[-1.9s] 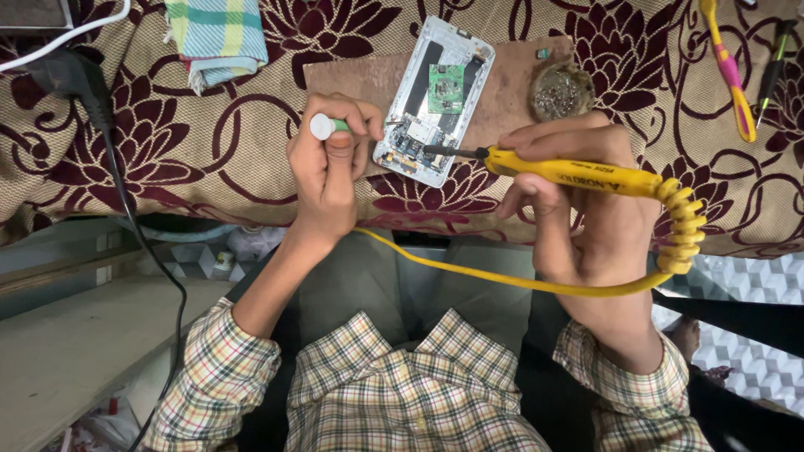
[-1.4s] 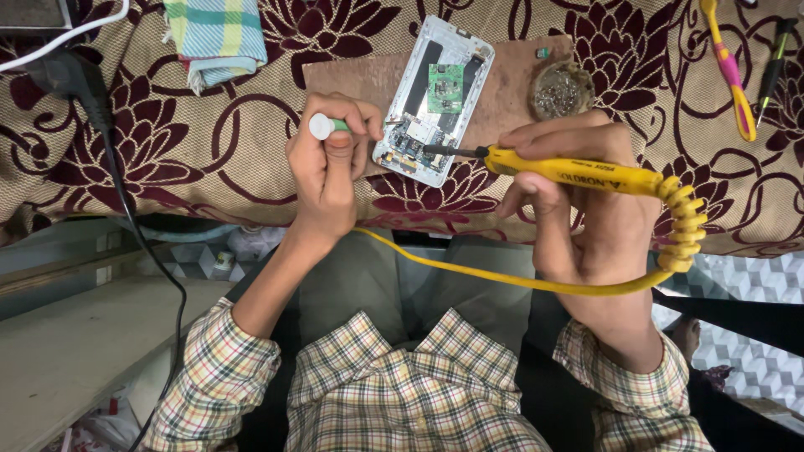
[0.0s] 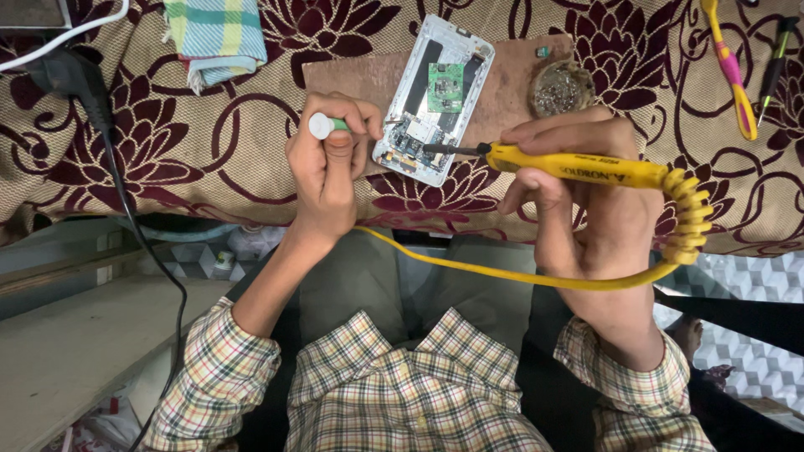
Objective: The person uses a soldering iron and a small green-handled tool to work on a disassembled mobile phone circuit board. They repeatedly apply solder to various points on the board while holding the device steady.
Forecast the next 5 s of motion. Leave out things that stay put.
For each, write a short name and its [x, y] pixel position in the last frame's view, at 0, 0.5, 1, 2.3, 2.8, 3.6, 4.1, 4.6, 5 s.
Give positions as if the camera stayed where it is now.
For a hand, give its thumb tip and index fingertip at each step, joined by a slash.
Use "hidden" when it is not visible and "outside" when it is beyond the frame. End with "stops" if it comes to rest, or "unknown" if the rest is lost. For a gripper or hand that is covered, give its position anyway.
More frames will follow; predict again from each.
yellow soldering iron: [573, 167] [571, 172] [562, 180] [736, 85] [712, 94] [569, 192] [547, 201] [543, 207] [542, 209]
right hand: [531, 161]/[538, 143] [528, 169]/[533, 148] [522, 178]/[527, 157] [714, 93]/[695, 82] [693, 106]/[678, 93] [531, 182]/[537, 165] [510, 193]/[520, 173] [508, 190]/[516, 176] [508, 190]/[508, 179]

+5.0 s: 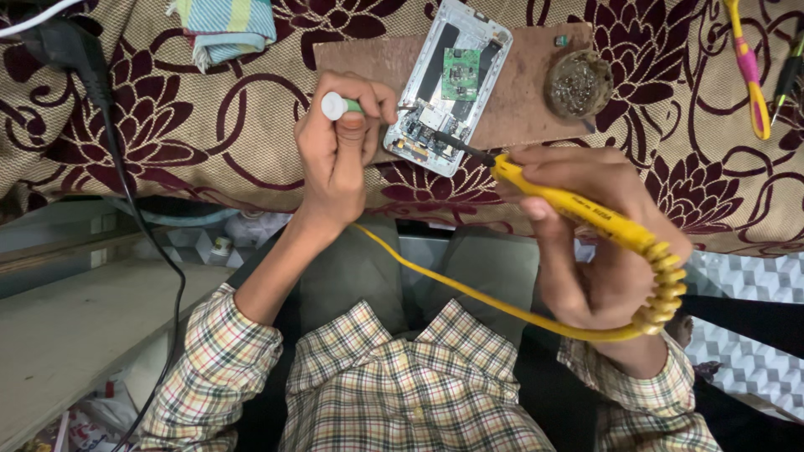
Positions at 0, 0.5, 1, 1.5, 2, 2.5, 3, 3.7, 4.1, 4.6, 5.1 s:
yellow soldering iron: [570, 205] [515, 232] [563, 193] [531, 220] [530, 220] [531, 218] [532, 217] [548, 202] [549, 201] [569, 183] [578, 174]
right hand: [533, 183]/[535, 172] [488, 201]/[503, 186] [525, 177]/[579, 135] [498, 187]/[505, 177] [496, 189]/[508, 176] [497, 189]/[506, 176] [498, 184]/[501, 177] [514, 185]/[515, 163] [514, 185]/[520, 164] [529, 165]/[538, 145] [534, 158]/[543, 138]

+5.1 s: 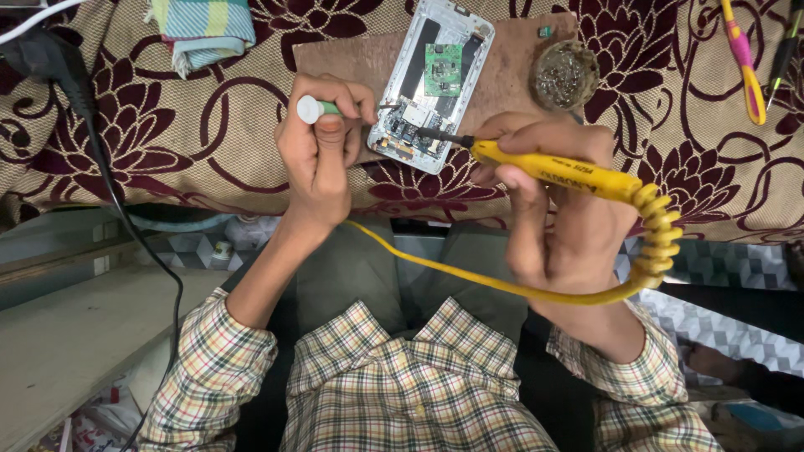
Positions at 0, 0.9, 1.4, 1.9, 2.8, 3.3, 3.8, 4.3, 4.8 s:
yellow soldering iron: [554, 169] [776, 69] [747, 45] [747, 45] [602, 162] [564, 163] [559, 147] [563, 129] [584, 124]
right hand: [511, 155]/[517, 135] outside/[746, 91] [749, 89]/[711, 66] [746, 92]/[707, 70] [562, 151]/[568, 138] [528, 161]/[533, 140] [520, 142]/[522, 122] [528, 132]/[525, 111] [556, 125]/[546, 112]

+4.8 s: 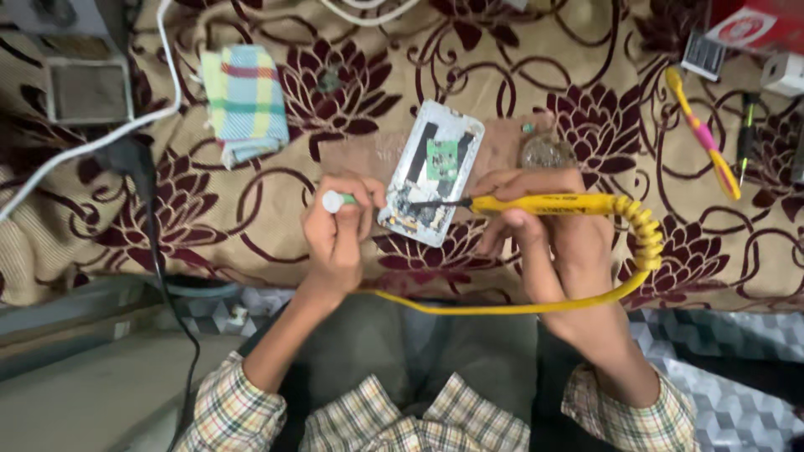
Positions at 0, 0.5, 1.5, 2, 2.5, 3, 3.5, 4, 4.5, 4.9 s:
yellow soldering iron: [538, 203] [546, 199] [548, 208] [543, 210] [544, 206] [544, 206] [552, 212] [561, 210] stops
left hand: [347, 200]/[365, 196] [344, 205]/[363, 204] [353, 200]/[370, 202] [353, 202]/[369, 202] [349, 198]/[367, 195] [345, 190]/[364, 189] [393, 306]/[367, 299] [371, 240]/[361, 243] [386, 250]/[378, 250] [406, 281]/[397, 277]
right hand: [517, 205]/[509, 196] [528, 202]/[516, 193] [523, 216]/[514, 202] [520, 216]/[512, 203] [525, 213]/[514, 203] [510, 226]/[508, 209] [528, 217]/[519, 210] [533, 212]/[525, 202] stops

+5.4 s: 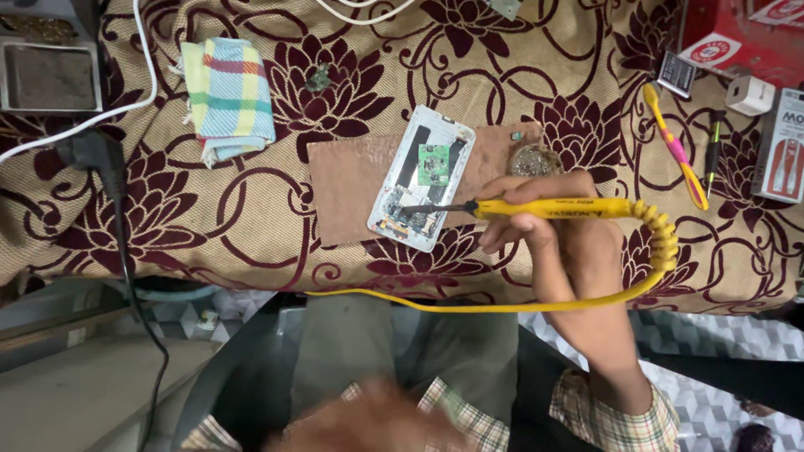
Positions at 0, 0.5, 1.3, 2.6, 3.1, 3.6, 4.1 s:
yellow soldering iron: [548, 208] [538, 211] [534, 208] [527, 211] [524, 216] [693, 160] [666, 162]
left hand: [387, 400]/[380, 395] [332, 191]/[341, 184] [333, 193]/[341, 184] [339, 197]/[345, 194] stops
right hand: [522, 211]/[517, 201] [514, 215]/[510, 201] [508, 211]/[502, 201] [501, 216]/[498, 205] [492, 233]/[500, 213] [691, 166]/[664, 159] [672, 176]/[647, 171]

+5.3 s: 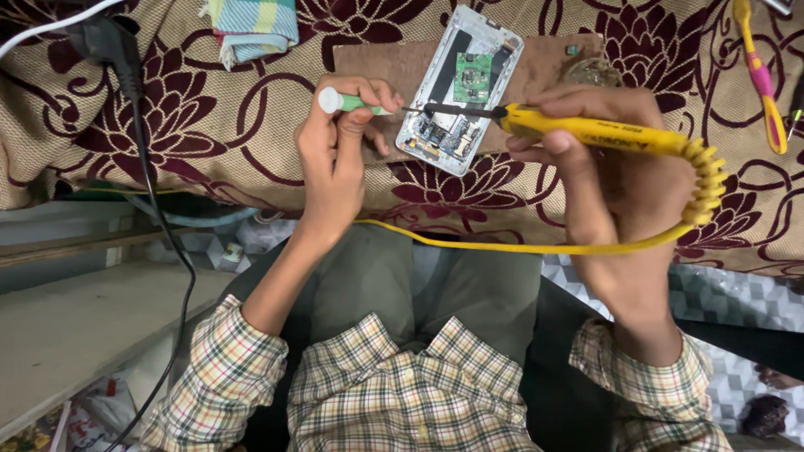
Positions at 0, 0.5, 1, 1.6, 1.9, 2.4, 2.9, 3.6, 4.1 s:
yellow soldering iron: [590, 132] [588, 141] [573, 147] [595, 134] [594, 134] stops
right hand: [559, 127]/[562, 109] [551, 141]/[554, 119] [537, 141]/[543, 120] [558, 132]/[564, 111] [554, 135]/[565, 112] [554, 125]/[559, 111] [551, 125]/[557, 114] [553, 125]/[557, 109] [555, 120]/[560, 106]

